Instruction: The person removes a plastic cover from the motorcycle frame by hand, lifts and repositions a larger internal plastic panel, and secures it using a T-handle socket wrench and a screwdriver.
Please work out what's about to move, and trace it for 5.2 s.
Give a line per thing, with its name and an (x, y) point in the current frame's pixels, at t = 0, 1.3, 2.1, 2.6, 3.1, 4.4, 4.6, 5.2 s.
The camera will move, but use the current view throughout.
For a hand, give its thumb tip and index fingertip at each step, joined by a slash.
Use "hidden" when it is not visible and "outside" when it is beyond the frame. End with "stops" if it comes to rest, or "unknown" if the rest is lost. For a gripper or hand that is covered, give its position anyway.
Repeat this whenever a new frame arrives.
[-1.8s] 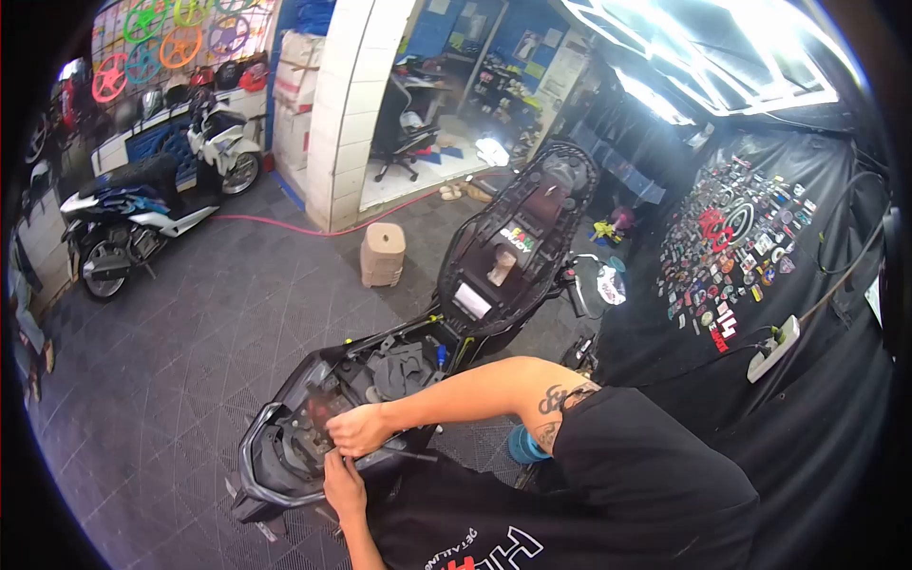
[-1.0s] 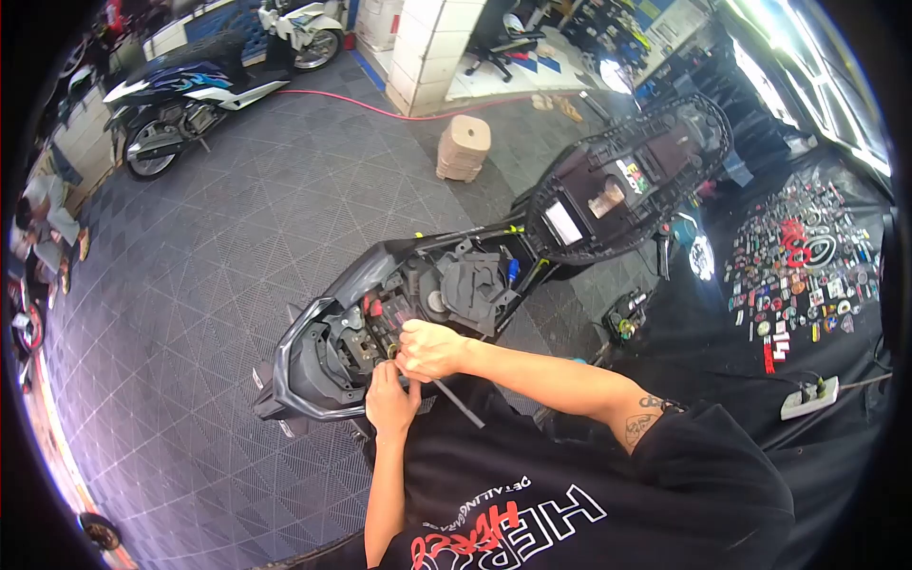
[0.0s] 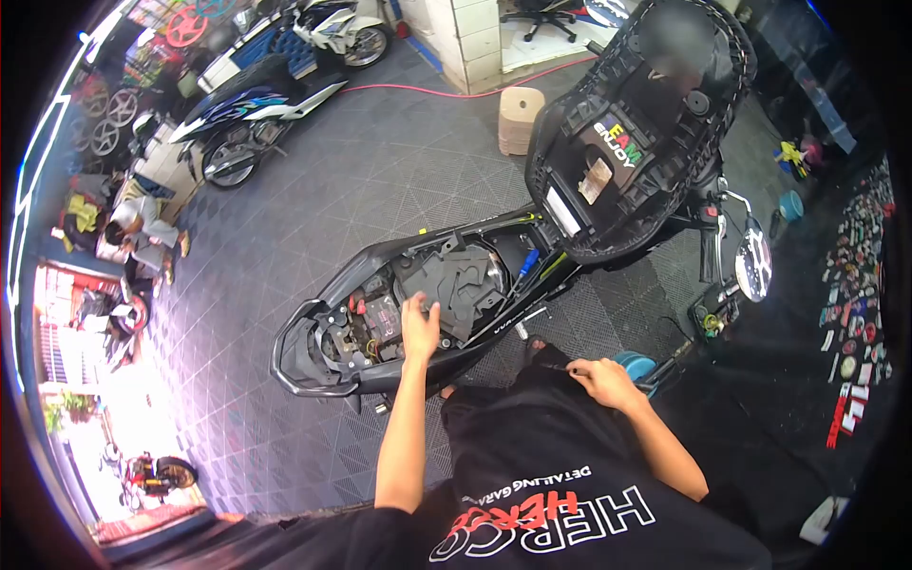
dark grey plastic cover panel: (456, 286) (343, 363) (415, 350) (417, 332) (367, 337) (337, 346) stops
black T-handle socket wrench: (567, 370) (501, 276) (491, 262) (488, 265) stops
left hand: (438, 305)/(421, 294) (331, 378)/(323, 373) (402, 374)/(393, 374) (405, 350)/(399, 347) (350, 357)/(347, 352) (310, 359)/(299, 353) (313, 357)/(300, 352) (316, 353)/(301, 347)
right hand: (573, 375)/(570, 368) (526, 295)/(527, 285) (518, 278)/(512, 260) (508, 281)/(509, 263) (439, 301)/(439, 279) (346, 319)/(352, 296) (344, 319)/(348, 296) (336, 313)/(341, 294)

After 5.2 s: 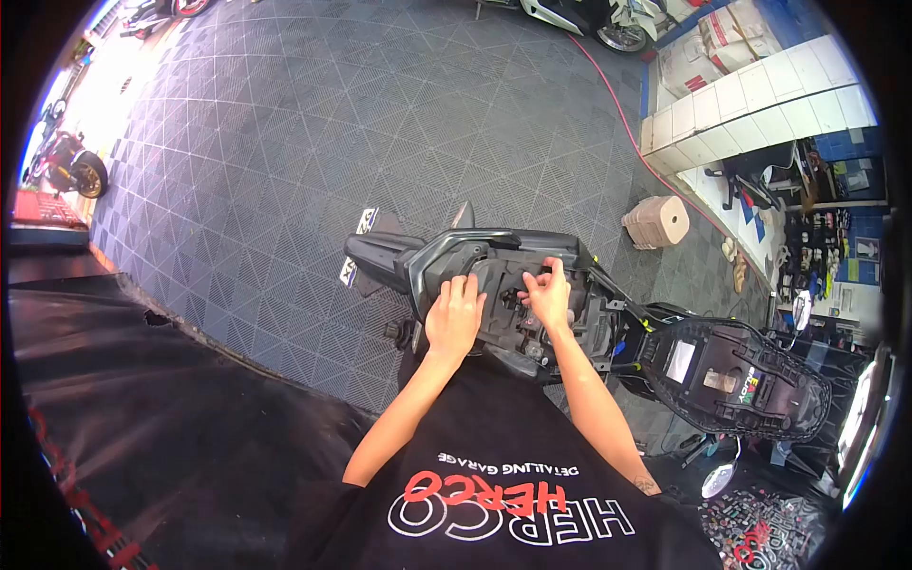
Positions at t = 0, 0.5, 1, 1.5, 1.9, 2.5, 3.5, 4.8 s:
left hand: (485, 298)/(473, 276) (482, 302)/(478, 276) (481, 300)/(478, 273) (480, 300)/(480, 268) (479, 301)/(484, 269) (478, 304)/(486, 270) (484, 265)/(483, 258) (497, 288)/(494, 263)
right hand: (525, 274)/(542, 261) (524, 273)/(540, 265) (529, 271)/(546, 260) (530, 275)/(550, 257) (511, 258)/(517, 250) (508, 248)/(518, 247) (504, 258)/(517, 263) (502, 256)/(509, 257)

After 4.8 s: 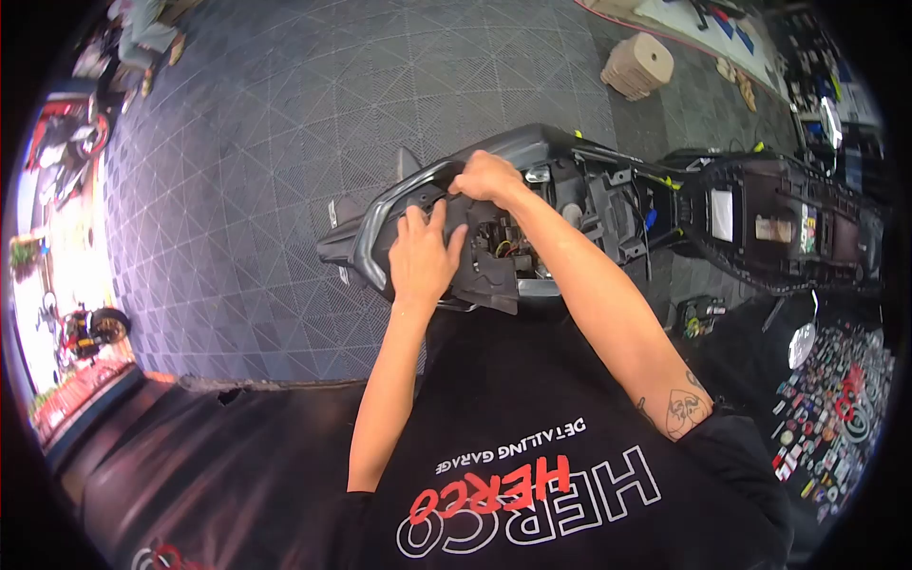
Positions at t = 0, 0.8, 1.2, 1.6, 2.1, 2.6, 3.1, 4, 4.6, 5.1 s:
dark grey plastic cover panel: (473, 254) (461, 244) (463, 248) (458, 246) (459, 242) (466, 243) (466, 237) (453, 256) (462, 243) (462, 245)
left hand: (458, 230)/(441, 205) (444, 228)/(423, 212) (446, 256)/(426, 236) (450, 261)/(421, 239) (440, 260)/(416, 236) (447, 250)/(427, 218) (445, 249)/(426, 216) (443, 272)/(417, 249) (439, 341)/(436, 337) (445, 271)/(430, 252)
right hand: (455, 189)/(467, 183) (446, 189)/(459, 188) (463, 204)/(462, 190) (450, 240)/(473, 204) (444, 241)/(471, 217) (459, 242)/(467, 213) (466, 291)/(460, 241) (455, 241)/(447, 222) (482, 291)/(473, 254) (492, 290)/(471, 258)

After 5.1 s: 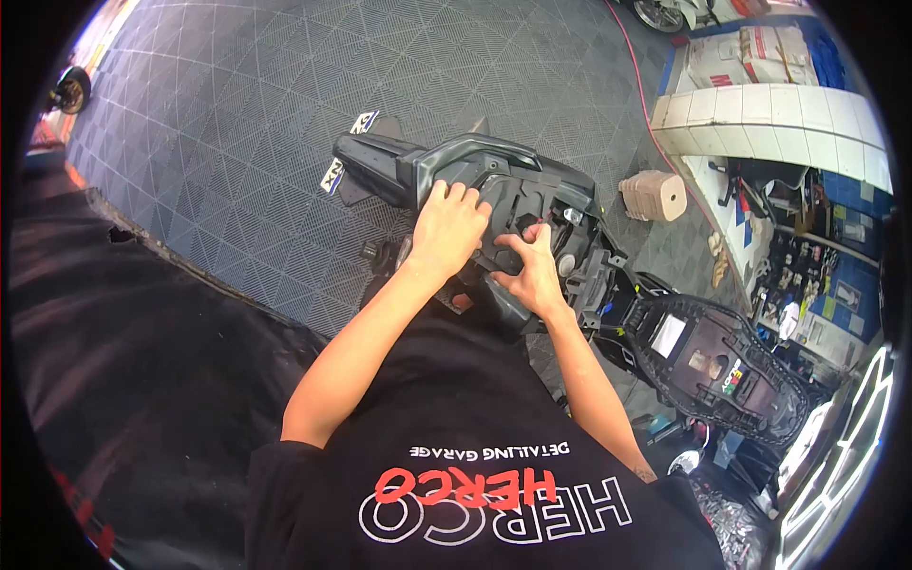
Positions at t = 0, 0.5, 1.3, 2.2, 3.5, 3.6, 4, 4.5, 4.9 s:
left hand: (473, 237)/(474, 212) (473, 242)/(473, 213) (473, 241)/(473, 212) (481, 248)/(477, 236) (479, 298)/(465, 254) (479, 300)/(466, 256) (477, 287)/(462, 250) (483, 263)/(497, 244) (486, 262)/(496, 242)
right hand: (496, 279)/(502, 241) (503, 278)/(501, 244) (478, 262)/(519, 232) (475, 261)/(521, 230) (491, 262)/(513, 234) (489, 262)/(511, 234) (490, 263)/(511, 231) (504, 280)/(522, 238) (521, 266)/(532, 250)

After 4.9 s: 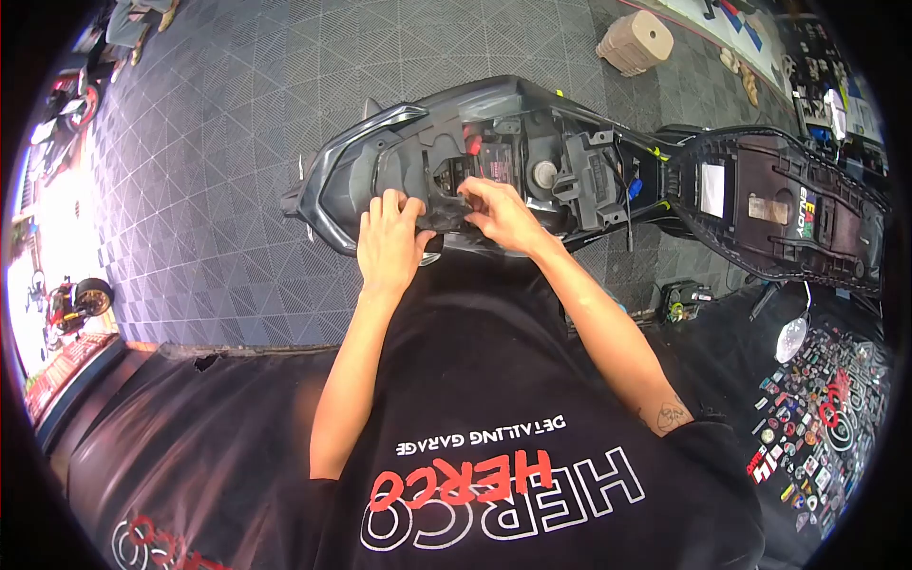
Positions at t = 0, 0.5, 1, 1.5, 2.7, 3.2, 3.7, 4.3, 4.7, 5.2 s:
dark grey plastic cover panel: (429, 174) (430, 172) (430, 177) (426, 184) (440, 175) (438, 174) (436, 180) (413, 182) (402, 197) (400, 192)
left hand: (427, 234)/(420, 213) (425, 232)/(420, 211) (423, 216)/(415, 204) (421, 219)/(399, 183) (423, 159)/(419, 130) (420, 163)/(418, 132) (422, 169)/(419, 131) (427, 231)/(393, 191) (421, 236)/(390, 201) (415, 232)/(404, 205)
right hand: (468, 215)/(465, 195) (462, 224)/(468, 217) (453, 220)/(463, 219) (452, 147)/(450, 119) (452, 137)/(453, 144) (457, 134)/(454, 140) (451, 157)/(463, 145) (430, 167)/(419, 152) (397, 184)/(377, 164) (385, 182)/(400, 156)

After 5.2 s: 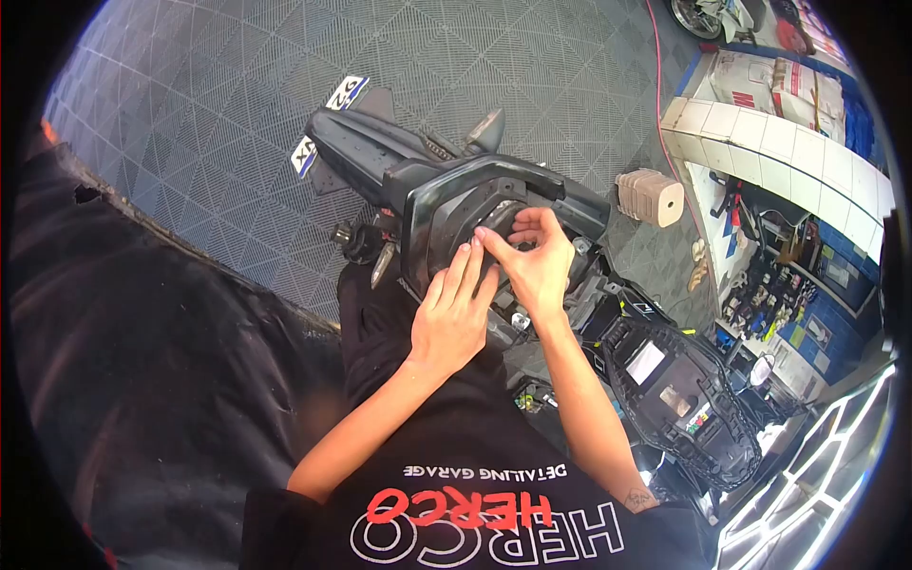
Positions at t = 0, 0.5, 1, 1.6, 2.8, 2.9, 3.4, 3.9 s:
dark grey plastic cover panel: (494, 252) (495, 257) (498, 249) (493, 234) (508, 242) (510, 241) (509, 241) (478, 254)
left hand: (479, 298)/(489, 268) (485, 287)/(476, 292) (496, 277)/(486, 267) (502, 249)/(479, 232) (495, 253)/(496, 227) (496, 252)/(498, 227) (495, 250)/(497, 226) (439, 292)/(395, 282)
right hand: (487, 230)/(519, 219) (494, 216)/(508, 227) (507, 229)/(513, 224) (502, 258)/(510, 212) (519, 217)/(504, 204) (518, 217)/(503, 206) (517, 218)/(504, 207) (484, 269)/(470, 247)

